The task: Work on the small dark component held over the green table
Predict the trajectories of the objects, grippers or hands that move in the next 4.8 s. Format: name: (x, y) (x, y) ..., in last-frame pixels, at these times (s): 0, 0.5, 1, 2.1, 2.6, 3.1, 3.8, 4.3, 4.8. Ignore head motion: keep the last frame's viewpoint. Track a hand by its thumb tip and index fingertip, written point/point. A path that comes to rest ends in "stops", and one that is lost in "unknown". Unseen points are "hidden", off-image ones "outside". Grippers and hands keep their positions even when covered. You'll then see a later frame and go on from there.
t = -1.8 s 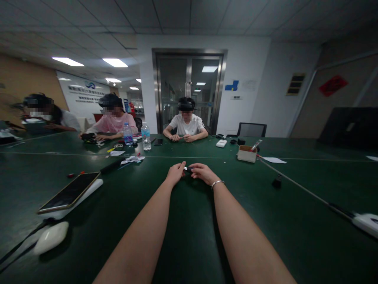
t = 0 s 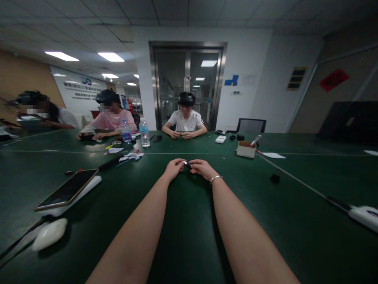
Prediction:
left hand: (186, 162)/(187, 161) (186, 161)/(186, 162) (186, 162)/(187, 161) (186, 161)/(184, 165) (186, 161)/(183, 168) (184, 159)/(181, 170) (184, 162)/(186, 160) (186, 164)/(186, 163) (187, 163)/(185, 166)

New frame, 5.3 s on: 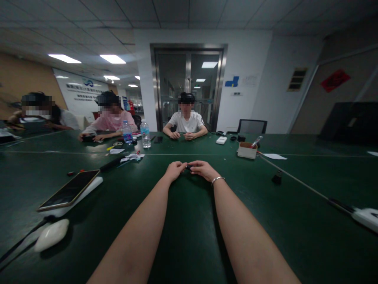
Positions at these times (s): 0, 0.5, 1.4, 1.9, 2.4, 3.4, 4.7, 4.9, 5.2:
left hand: (187, 163)/(184, 169) (187, 162)/(185, 171) (188, 166)/(187, 164) (187, 165)/(186, 167) (186, 161)/(185, 168) (186, 160)/(186, 164) (187, 161)/(187, 160) (188, 165)/(187, 161) (188, 165)/(188, 163)

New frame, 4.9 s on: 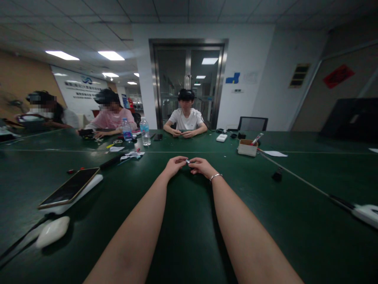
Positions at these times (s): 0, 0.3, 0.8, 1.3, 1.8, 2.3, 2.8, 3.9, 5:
left hand: (188, 162)/(187, 159) (188, 163)/(188, 160) (188, 161)/(185, 164) (187, 159)/(184, 167) (188, 158)/(185, 169) (188, 161)/(188, 158) (188, 161)/(187, 163) (188, 162)/(188, 160) (188, 159)/(184, 167)

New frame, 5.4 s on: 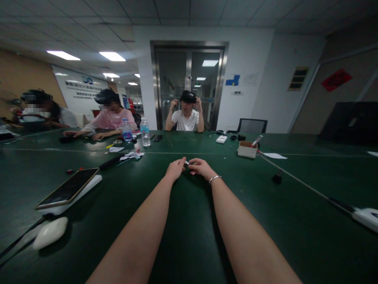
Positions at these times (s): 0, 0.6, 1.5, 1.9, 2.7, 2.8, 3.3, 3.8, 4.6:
left hand: (186, 159)/(186, 165) (189, 163)/(188, 162) (188, 162)/(184, 169) (188, 161)/(186, 163) (191, 162)/(186, 163) (191, 162)/(187, 163) (191, 165)/(189, 164) (191, 165)/(190, 162) (187, 164)/(188, 164)

